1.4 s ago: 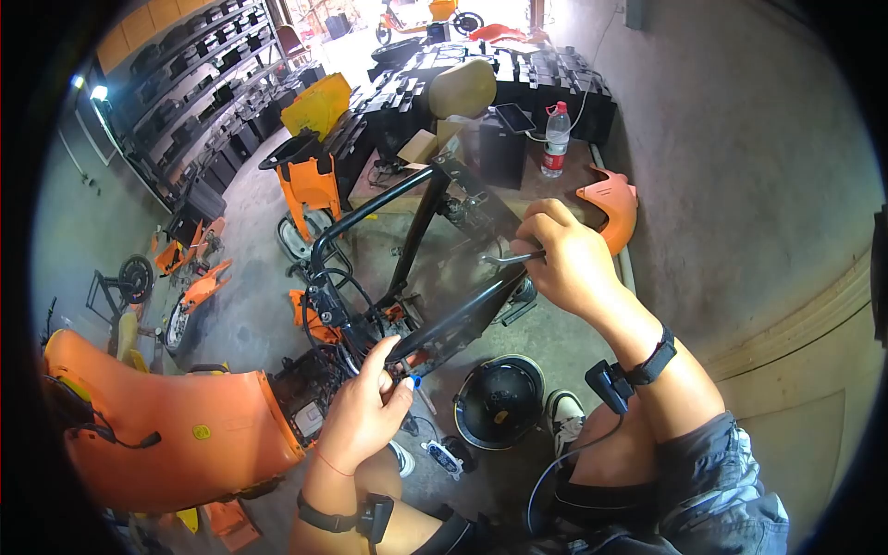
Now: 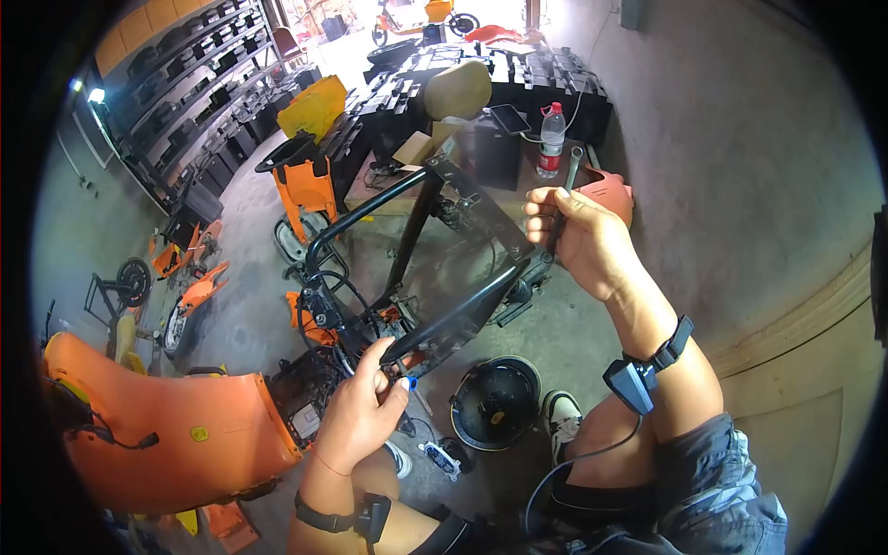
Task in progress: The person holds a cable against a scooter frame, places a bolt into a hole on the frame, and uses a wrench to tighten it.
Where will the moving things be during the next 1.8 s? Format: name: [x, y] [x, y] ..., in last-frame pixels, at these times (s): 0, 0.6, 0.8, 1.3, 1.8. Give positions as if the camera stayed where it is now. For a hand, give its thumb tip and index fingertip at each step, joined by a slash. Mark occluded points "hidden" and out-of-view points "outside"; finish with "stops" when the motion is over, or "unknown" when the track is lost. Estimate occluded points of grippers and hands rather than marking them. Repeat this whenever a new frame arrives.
right hand: [559, 186]/[531, 194] [557, 193]/[542, 200] [559, 194]/[546, 195] [557, 205]/[540, 197] [546, 203]/[534, 198]

